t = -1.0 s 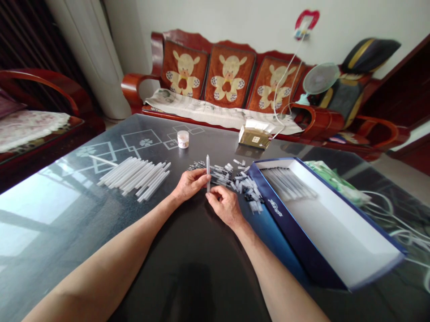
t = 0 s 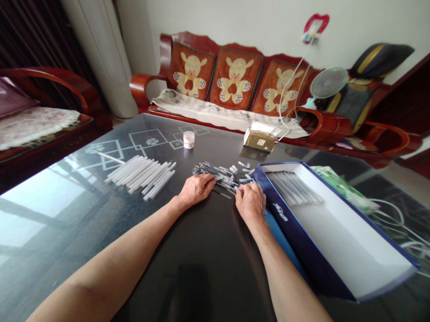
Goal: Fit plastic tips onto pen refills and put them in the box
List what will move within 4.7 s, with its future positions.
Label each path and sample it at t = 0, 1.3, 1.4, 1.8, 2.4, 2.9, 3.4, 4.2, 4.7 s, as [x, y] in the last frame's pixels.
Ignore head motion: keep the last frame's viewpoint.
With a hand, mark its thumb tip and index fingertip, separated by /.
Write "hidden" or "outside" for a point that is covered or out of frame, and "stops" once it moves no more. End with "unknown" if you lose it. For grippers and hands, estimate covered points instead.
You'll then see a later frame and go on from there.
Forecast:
translucent white pen: [214, 182] [220, 185] [221, 186] [221, 186] [267, 171] [282, 184] hidden hidden hidden
left hand: [214, 182]/[216, 179] [219, 188]/[218, 191] [219, 189]/[217, 193] [219, 189]/[217, 188] [213, 180]/[217, 163] [205, 174]/[210, 168] [203, 174]/[207, 170] [188, 168]/[187, 171] [172, 187]/[181, 188]
right hand: [239, 190]/[239, 191] [228, 186]/[227, 182] [228, 186]/[226, 184] [227, 186]/[226, 185] [285, 183]/[282, 182] [282, 192]/[283, 201] [222, 195]/[219, 190] [221, 195]/[219, 193] [222, 194]/[221, 197]

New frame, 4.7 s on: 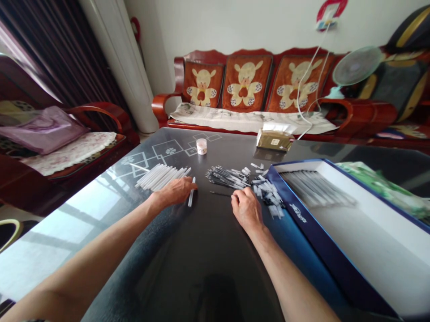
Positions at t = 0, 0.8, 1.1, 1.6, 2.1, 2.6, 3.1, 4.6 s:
translucent white pen barrel: [192, 191] [217, 183] [207, 179] [201, 181] [202, 182] [210, 188] [215, 192] [213, 191]
thin black pen refill: [220, 193] [233, 187] [226, 185] [225, 186] [227, 187] [230, 190] hidden hidden
left hand: [188, 190]/[196, 191] [214, 186]/[220, 180] [208, 181]/[215, 177] [210, 184]/[217, 181] [214, 189]/[224, 185] [227, 191]/[225, 192] [227, 195]/[235, 189] [226, 192]/[232, 185]
right hand: [234, 195]/[233, 198] [246, 192]/[239, 183] [245, 195]/[238, 186] [244, 195]/[236, 189] [244, 195]/[235, 189] [238, 192]/[237, 188] [237, 193]/[234, 188] [265, 200]/[269, 204]

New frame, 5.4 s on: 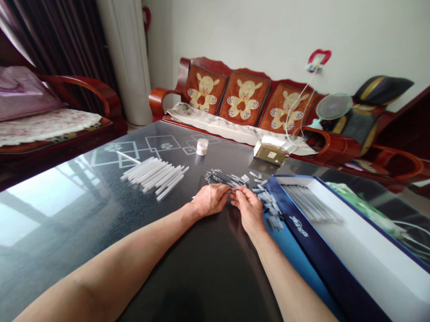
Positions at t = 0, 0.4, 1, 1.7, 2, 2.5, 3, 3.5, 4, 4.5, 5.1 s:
translucent white pen barrel: [214, 192] [213, 193] [213, 193] [211, 190] [212, 186] [212, 186] [212, 187] [213, 186] [218, 181] [229, 176] [220, 180]
left hand: [228, 194]/[231, 193] [227, 194]/[230, 193] [227, 194]/[230, 193] [228, 192]/[227, 192] [228, 191]/[228, 189] [228, 191]/[228, 189] [229, 193]/[228, 190] [229, 194]/[228, 192] [225, 184]/[219, 190] [229, 185]/[230, 175] [219, 185]/[223, 179]
right hand: [237, 191]/[236, 187] [234, 190]/[232, 187] [232, 192]/[231, 188] [231, 190]/[230, 187] [230, 190]/[229, 188] [233, 188]/[230, 190] [232, 189]/[230, 192] [233, 188]/[229, 197] [237, 186]/[230, 193] [219, 198]/[218, 201] [246, 189]/[241, 187]

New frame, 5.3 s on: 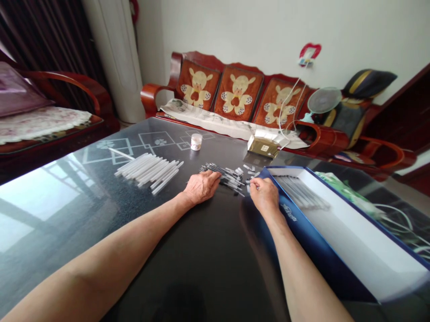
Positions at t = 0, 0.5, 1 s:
right hand: [253, 184]/[250, 182] [248, 191]/[246, 189] [233, 179]/[233, 178]

